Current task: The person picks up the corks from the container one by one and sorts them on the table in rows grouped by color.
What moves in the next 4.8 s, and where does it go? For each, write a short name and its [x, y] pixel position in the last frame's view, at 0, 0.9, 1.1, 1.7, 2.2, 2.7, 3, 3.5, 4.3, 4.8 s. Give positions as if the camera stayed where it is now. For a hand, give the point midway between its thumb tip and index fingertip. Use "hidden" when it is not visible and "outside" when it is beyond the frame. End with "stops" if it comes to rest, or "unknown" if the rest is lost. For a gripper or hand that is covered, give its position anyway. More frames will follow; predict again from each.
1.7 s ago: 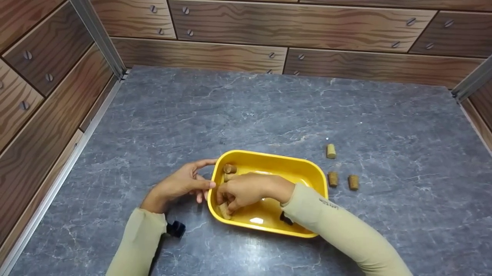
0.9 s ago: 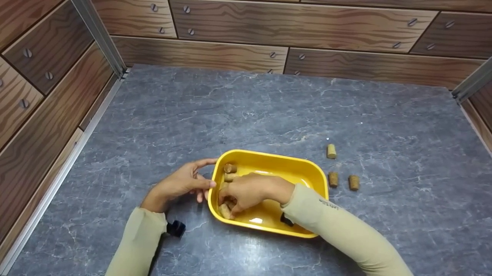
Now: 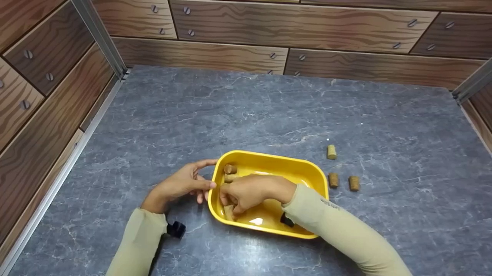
light tan cork: [229, 212] [226, 213] [225, 213] [227, 202] [243, 184] [277, 164] [302, 155] [342, 152] [354, 158] [352, 158]
right hand: [239, 212] [236, 214] [236, 214] [234, 203] [248, 187] [282, 168] [307, 159] [342, 156] [356, 162] [355, 161]

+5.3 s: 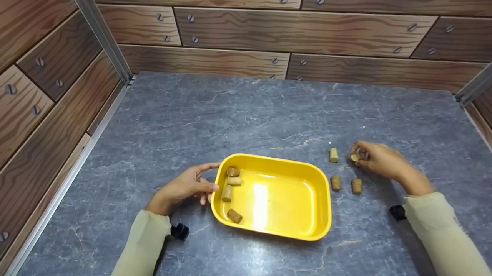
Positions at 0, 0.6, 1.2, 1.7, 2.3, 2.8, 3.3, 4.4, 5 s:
right hand: [357, 162] [356, 165] [357, 162] [356, 158] [347, 149] [317, 156] [282, 168] [247, 209] [247, 217]

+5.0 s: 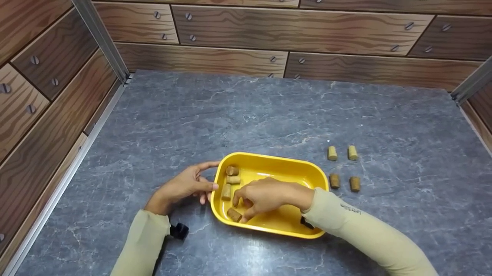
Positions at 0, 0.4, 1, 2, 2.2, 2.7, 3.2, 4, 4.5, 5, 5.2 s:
dark brown cork: [234, 215] [233, 216] [232, 216] [238, 211] [243, 204] [248, 207] [248, 207] [263, 166] [311, 153] [367, 162] [375, 170]
right hand: [247, 216] [243, 219] [241, 218] [247, 212] [253, 204] [255, 204] [257, 212] [272, 174] [319, 160] [370, 168] [377, 174]

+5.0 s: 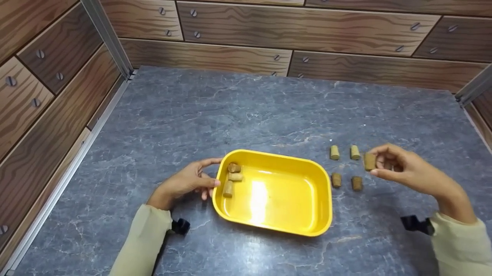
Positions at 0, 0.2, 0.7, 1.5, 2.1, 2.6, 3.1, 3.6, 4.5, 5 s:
dark brown cork: [370, 161] [377, 169] [380, 182] [378, 186] stops
right hand: [373, 168] [379, 174] [382, 187] [378, 191] [389, 171] [342, 163] [282, 167] [248, 178] [238, 194] [238, 198]

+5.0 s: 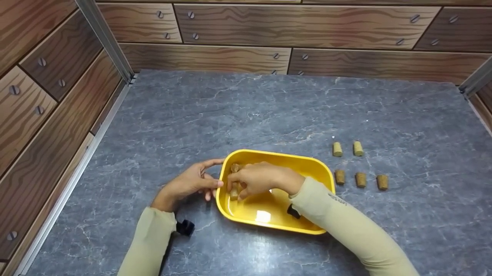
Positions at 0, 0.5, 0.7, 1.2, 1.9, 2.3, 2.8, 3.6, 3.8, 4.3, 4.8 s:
light tan cork: [234, 192] [233, 192] [233, 192] [237, 173] [284, 132] [315, 128] [356, 133] [386, 145] [385, 148] [380, 151] [380, 150]
right hand: [242, 198] [241, 196] [241, 196] [244, 175] [290, 137] [318, 133] [358, 138] [387, 148] [387, 150] [381, 154] [383, 151]

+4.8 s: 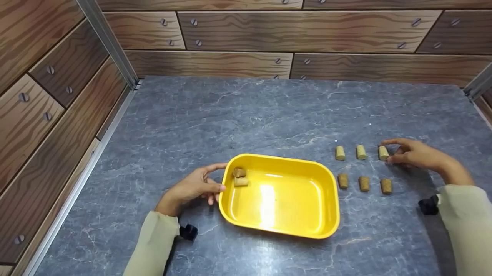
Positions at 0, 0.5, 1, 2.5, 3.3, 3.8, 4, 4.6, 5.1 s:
light tan cork: [241, 182] [241, 182] [241, 182] [241, 182] [241, 182] [241, 182] [242, 183] [243, 188] [248, 193]
right hand: [386, 155] [382, 140] [337, 145] [255, 178] [251, 182] [252, 184] [252, 185] [248, 189] [253, 197]

